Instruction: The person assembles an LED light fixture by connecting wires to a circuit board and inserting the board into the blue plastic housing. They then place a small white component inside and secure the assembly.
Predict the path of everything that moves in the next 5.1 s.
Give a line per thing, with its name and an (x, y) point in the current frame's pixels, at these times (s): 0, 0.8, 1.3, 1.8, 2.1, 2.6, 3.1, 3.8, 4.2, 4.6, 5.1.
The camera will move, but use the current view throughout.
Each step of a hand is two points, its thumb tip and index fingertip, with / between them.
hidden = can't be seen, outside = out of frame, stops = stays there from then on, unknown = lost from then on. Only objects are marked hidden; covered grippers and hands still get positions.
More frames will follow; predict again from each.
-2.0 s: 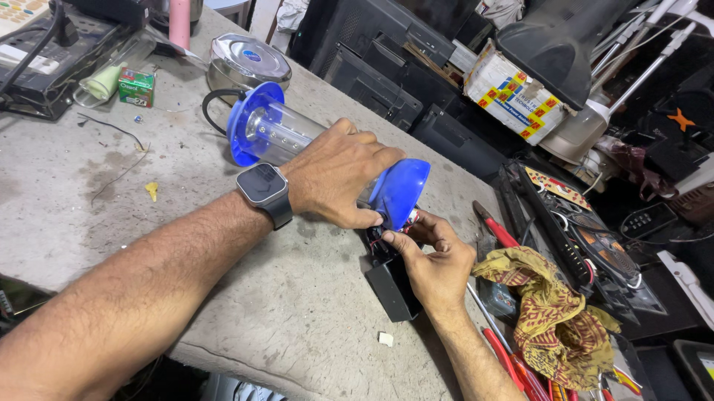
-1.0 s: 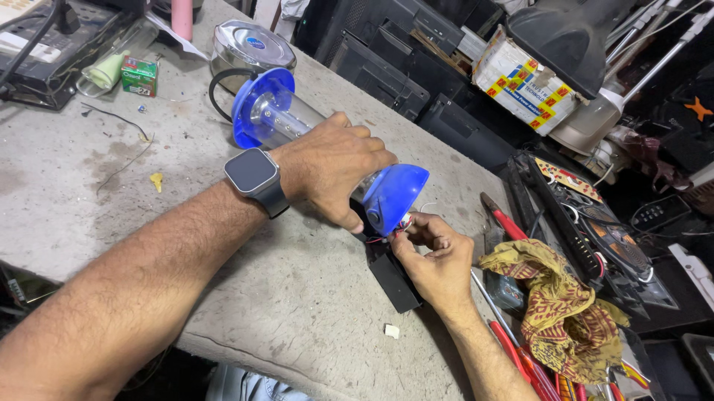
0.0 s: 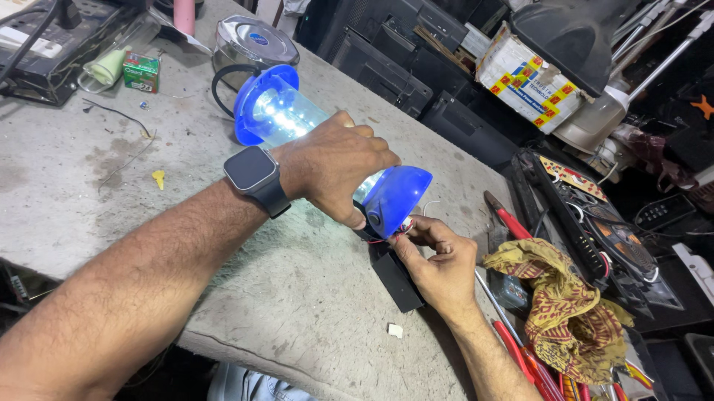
blue LED lantern with clear tube: (332, 153) (334, 154) (334, 153) (333, 154) (355, 158) (335, 172) (322, 171) stops
left hand: (352, 225)/(387, 163) (365, 235)/(392, 167) (358, 234)/(389, 167) (358, 195)/(397, 168) (376, 208)/(409, 178) (351, 224)/(386, 194) (327, 224)/(358, 201) (331, 224)/(369, 196) (339, 230)/(369, 194) stops
right hand: (396, 238)/(404, 223) (394, 238)/(402, 224) (395, 237)/(403, 223) (392, 246)/(399, 225) (397, 263)/(402, 234) (435, 263)/(437, 255) (412, 359)/(396, 340) (375, 251)/(370, 240) (369, 247)/(369, 235) (368, 254)/(369, 241) (370, 250)/(373, 244)

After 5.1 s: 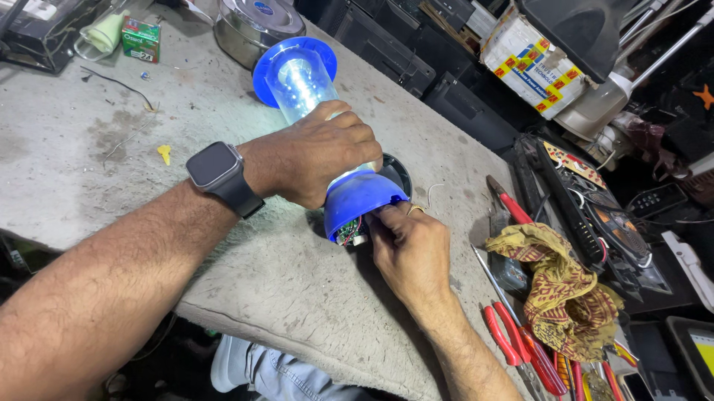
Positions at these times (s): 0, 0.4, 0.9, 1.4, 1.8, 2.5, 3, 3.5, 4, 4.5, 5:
right hand: (373, 223)/(376, 216) (372, 226)/(374, 213) (376, 232)/(377, 225) (365, 226)/(363, 216) (368, 228)/(368, 218) (363, 223)/(365, 216) (361, 233)/(359, 214) (356, 212)/(365, 201) (364, 232)/(371, 207) (357, 252)/(355, 223) (356, 242)/(369, 225)

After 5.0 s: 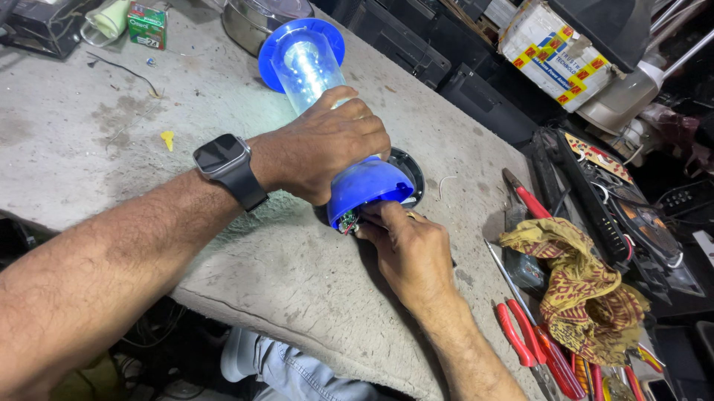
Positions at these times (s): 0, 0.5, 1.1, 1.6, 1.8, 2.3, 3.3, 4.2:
blue LED lantern with clear tube: (335, 127) (336, 127) (338, 133) (360, 123) (367, 118) (376, 115) (378, 109) (368, 112)
round black base cover: (400, 177) (400, 177) hidden hidden hidden (376, 202) (396, 201) (372, 230)
left hand: (345, 197)/(383, 158) (340, 218)/(383, 152) (338, 214)/(379, 111) (335, 173)/(396, 120) (362, 176)/(410, 122) (401, 195)/(439, 93) (406, 171)/(422, 105) (431, 210)/(429, 116)
right hand: (359, 231)/(373, 213) (363, 230)/(396, 215) (358, 238)/(376, 164) (368, 211)/(402, 142) (375, 206)/(415, 132) (463, 188)/(474, 117) (458, 170)/(464, 122) (432, 188)/(458, 125)

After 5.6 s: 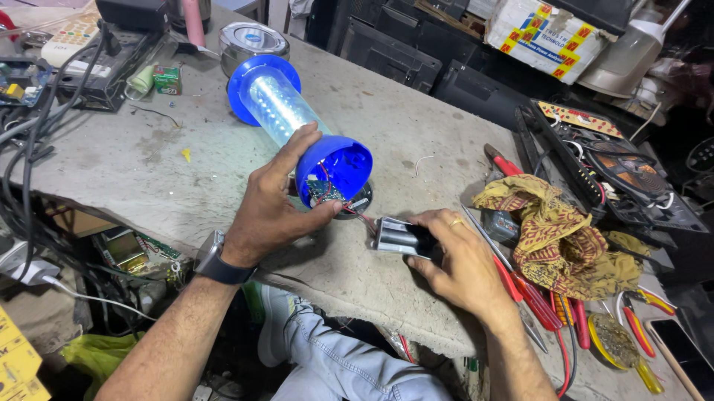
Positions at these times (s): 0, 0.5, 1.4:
black rectangular battery: (406, 238) (383, 185) (334, 171)
left hand: (337, 206)/(314, 131) (333, 198)/(302, 118) (331, 192)/(307, 110)
right hand: (409, 264)/(410, 220) (385, 204)/(410, 158) (349, 194)/(340, 143)

